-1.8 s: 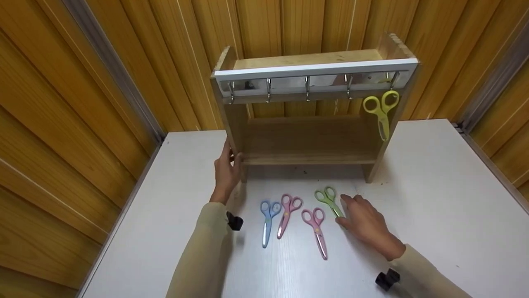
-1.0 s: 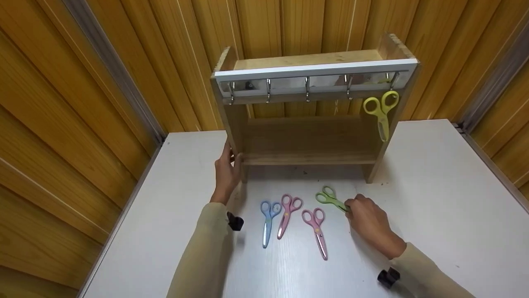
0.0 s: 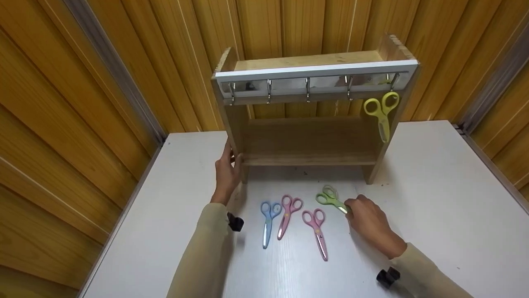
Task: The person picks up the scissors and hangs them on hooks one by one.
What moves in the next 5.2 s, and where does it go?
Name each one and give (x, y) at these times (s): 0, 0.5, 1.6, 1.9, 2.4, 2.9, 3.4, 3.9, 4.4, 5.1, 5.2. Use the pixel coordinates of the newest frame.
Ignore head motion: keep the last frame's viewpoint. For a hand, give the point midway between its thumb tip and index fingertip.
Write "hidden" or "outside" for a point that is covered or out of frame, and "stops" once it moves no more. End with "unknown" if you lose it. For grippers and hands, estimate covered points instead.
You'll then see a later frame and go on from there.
green scissors: (336, 203) (336, 204) (348, 179) (351, 167) (354, 147) (357, 126) (348, 118) stops
right hand: (353, 216) (353, 217) (367, 192) (371, 179) (375, 158) (372, 142) (358, 138) (350, 133) (350, 136) (353, 140) (353, 140)

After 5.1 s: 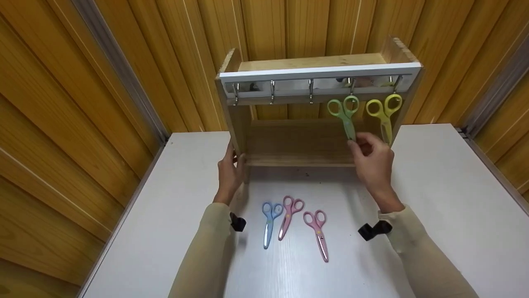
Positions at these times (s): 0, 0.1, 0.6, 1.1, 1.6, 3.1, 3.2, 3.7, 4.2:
right hand: (356, 142) (356, 142) (356, 142) (356, 142) (355, 144) (332, 209) (328, 214) (320, 231) (327, 235)

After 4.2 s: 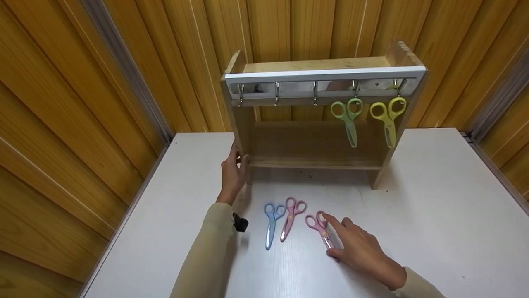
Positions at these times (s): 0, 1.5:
right hand: (329, 237) (347, 242)

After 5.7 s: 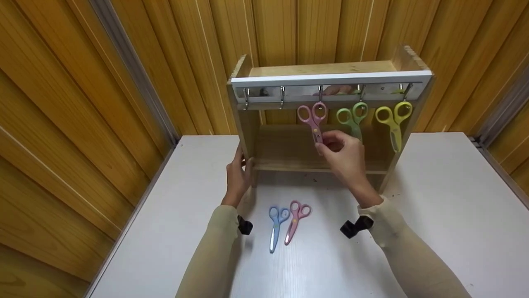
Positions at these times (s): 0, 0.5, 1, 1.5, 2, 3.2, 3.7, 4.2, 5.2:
pink scissors: (295, 219) (295, 219) (295, 219) (295, 219) (295, 219) (295, 219) (295, 219) (294, 223) (306, 217)
right hand: (322, 144) (325, 146) (325, 148) (325, 148) (326, 148) (327, 169) (305, 199) (290, 220) (322, 231)

